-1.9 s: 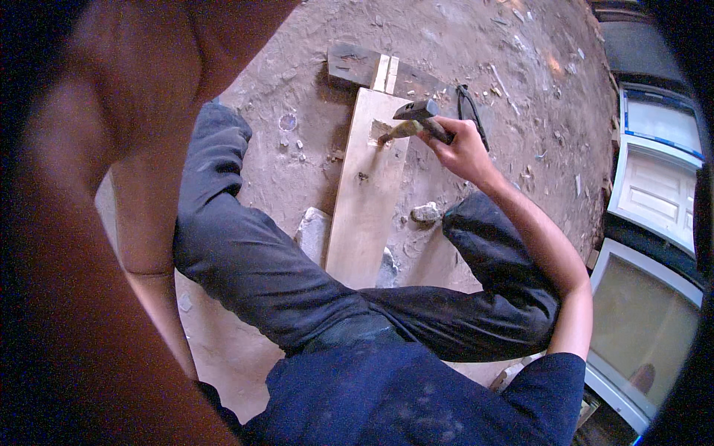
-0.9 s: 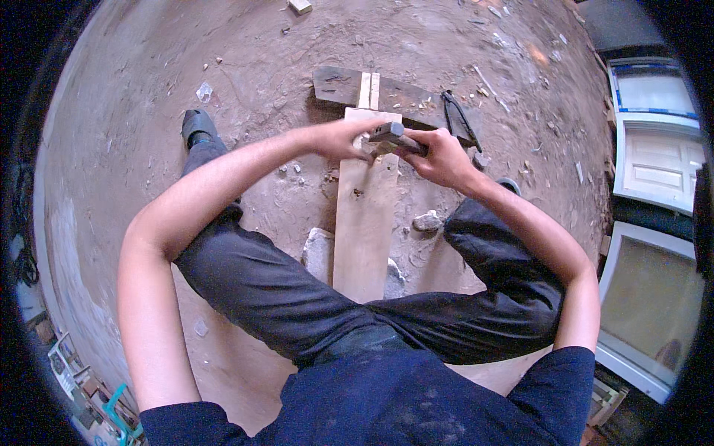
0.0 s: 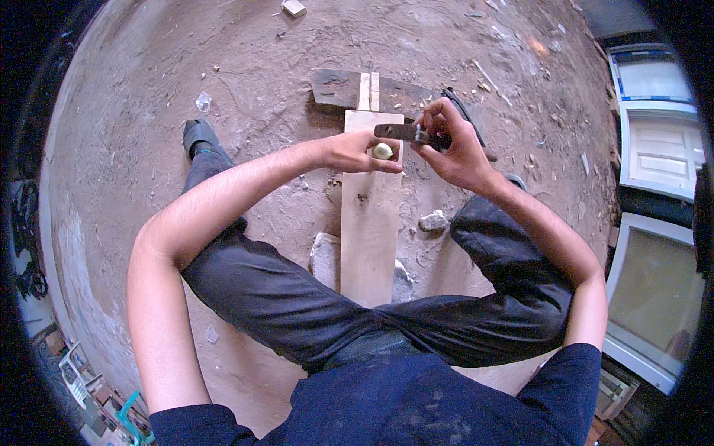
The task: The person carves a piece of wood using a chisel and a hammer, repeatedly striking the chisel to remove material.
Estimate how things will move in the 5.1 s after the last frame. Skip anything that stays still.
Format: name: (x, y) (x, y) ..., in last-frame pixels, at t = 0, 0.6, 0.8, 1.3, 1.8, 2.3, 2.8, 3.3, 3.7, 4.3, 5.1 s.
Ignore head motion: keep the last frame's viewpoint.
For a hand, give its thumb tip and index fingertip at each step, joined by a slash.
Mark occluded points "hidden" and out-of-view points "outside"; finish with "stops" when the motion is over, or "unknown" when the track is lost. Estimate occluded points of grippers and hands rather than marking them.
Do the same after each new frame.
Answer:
hammer with wooden handle: (424, 137) (427, 140) (426, 150) (415, 162) (410, 171) (408, 198) (406, 191) (406, 189) (417, 166) (413, 169) (413, 170)
chisel with pale green handle: (382, 153) (384, 158) (383, 161) (384, 164) (385, 167) (386, 170) (383, 166) stops
left hand: (400, 171)/(395, 162) (407, 179)/(408, 167) (406, 179)/(409, 170) (397, 183)/(404, 172) (385, 190)/(403, 175) (383, 187)/(397, 174) (384, 179)/(394, 171) (384, 177)/(392, 168) (389, 178)/(408, 159) (387, 175)/(402, 166) (388, 174)/(394, 167)
right hand: (420, 143)/(421, 119) (397, 154)/(410, 138) (394, 161)/(406, 149) (389, 178)/(391, 163) (388, 188)/(391, 172) (390, 201)/(376, 182) (385, 197)/(375, 177) (384, 197)/(375, 176) (388, 173)/(384, 160) (385, 179)/(382, 167) (405, 158)/(388, 173)

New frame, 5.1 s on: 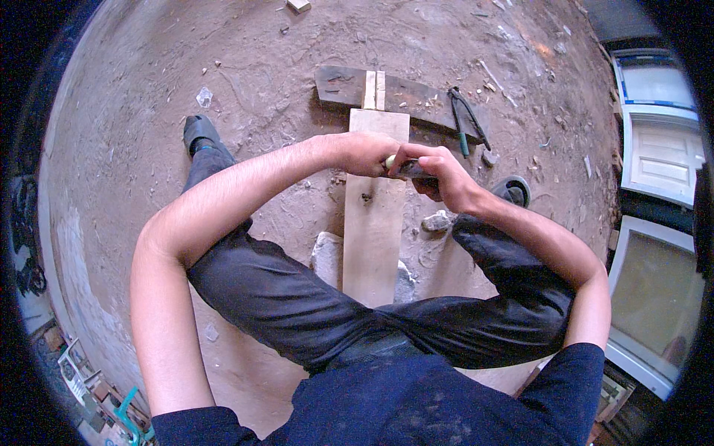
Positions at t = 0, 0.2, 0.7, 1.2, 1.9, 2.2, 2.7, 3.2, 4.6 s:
hammer with wooden handle: (423, 173) (427, 176) (425, 179) (426, 172) (431, 177) (444, 170) (458, 166) (452, 163) (450, 126)
chisel with pale green handle: (389, 163) (393, 163) (392, 161) (388, 161) (385, 165) (388, 150) (381, 125) (382, 126) (388, 131)
left hand: (395, 175)/(401, 168) (393, 176)/(405, 171) (390, 176)/(408, 167) (389, 172)/(410, 162) (396, 179)/(407, 159) (401, 171)/(405, 157) (394, 145)/(393, 134) stops
right hand: (416, 161)/(396, 175) (428, 169)/(402, 181) (425, 168)/(393, 186) (430, 153)/(393, 176) (410, 133)/(399, 167) (417, 150)/(401, 138) (424, 149)/(416, 118) (423, 144)/(415, 116) (444, 121)/(435, 92)

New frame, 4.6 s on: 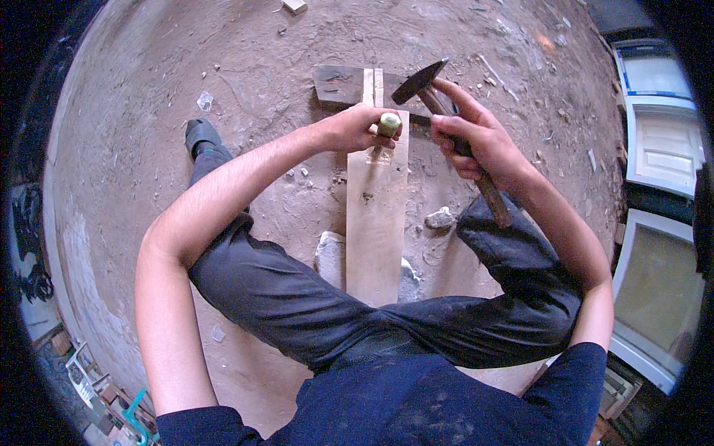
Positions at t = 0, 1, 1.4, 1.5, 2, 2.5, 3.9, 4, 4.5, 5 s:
hammer with wooden handle: (446, 120) (427, 118) (426, 117) (433, 112) (438, 107) (425, 119) (426, 126) (427, 123) (441, 122) (452, 133)
right hand: (439, 116)/(430, 87) (422, 134)/(424, 121) (422, 130)/(429, 127) (424, 127)/(432, 124) (431, 121)/(439, 119) (426, 132)/(431, 125) (423, 135)/(429, 128) (423, 139)/(430, 136) (425, 138)/(431, 136) (429, 139)/(430, 131)

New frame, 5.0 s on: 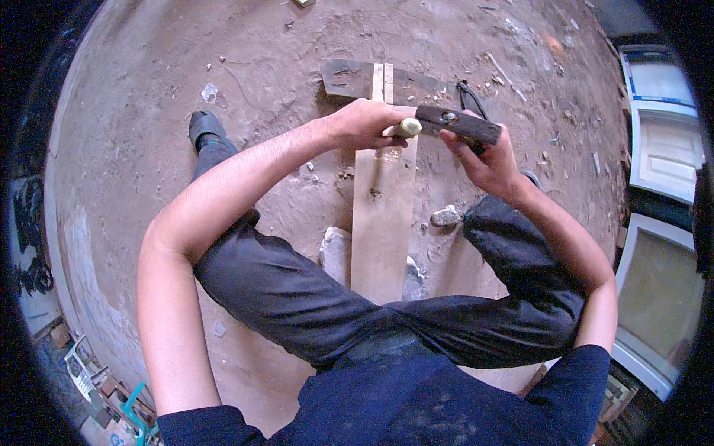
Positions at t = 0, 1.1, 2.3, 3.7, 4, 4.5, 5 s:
hammer with wooden handle: (463, 132) (462, 115) (449, 133) (437, 129) (436, 128) (451, 131) (438, 133)
right hand: (440, 137)/(440, 128) (445, 129)/(449, 130) (435, 145)/(442, 136) (436, 140)/(437, 131) (431, 145)/(437, 139) (435, 144)/(436, 136) (431, 149)/(430, 140)

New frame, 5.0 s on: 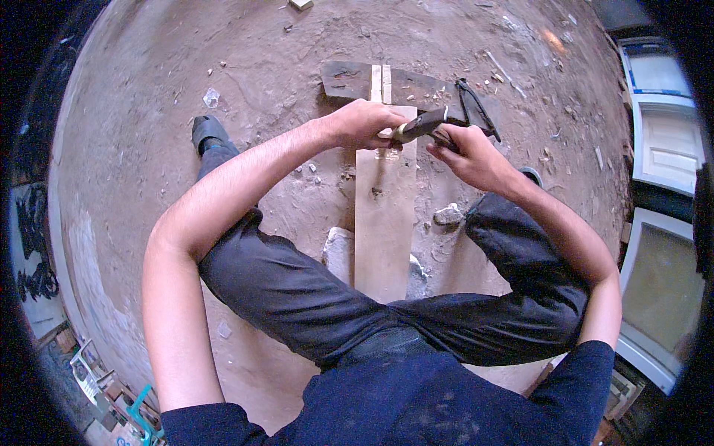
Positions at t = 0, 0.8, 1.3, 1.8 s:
hammer with wooden handle: (437, 130) (454, 120) (432, 129) (441, 129)
left hand: (396, 145)/(406, 131) (398, 144)/(408, 119) (398, 143)/(417, 116) (396, 138)/(419, 112)
right hand: (431, 147)/(430, 138) (442, 134)/(446, 132) (433, 142)/(433, 128) (433, 141)/(437, 132)

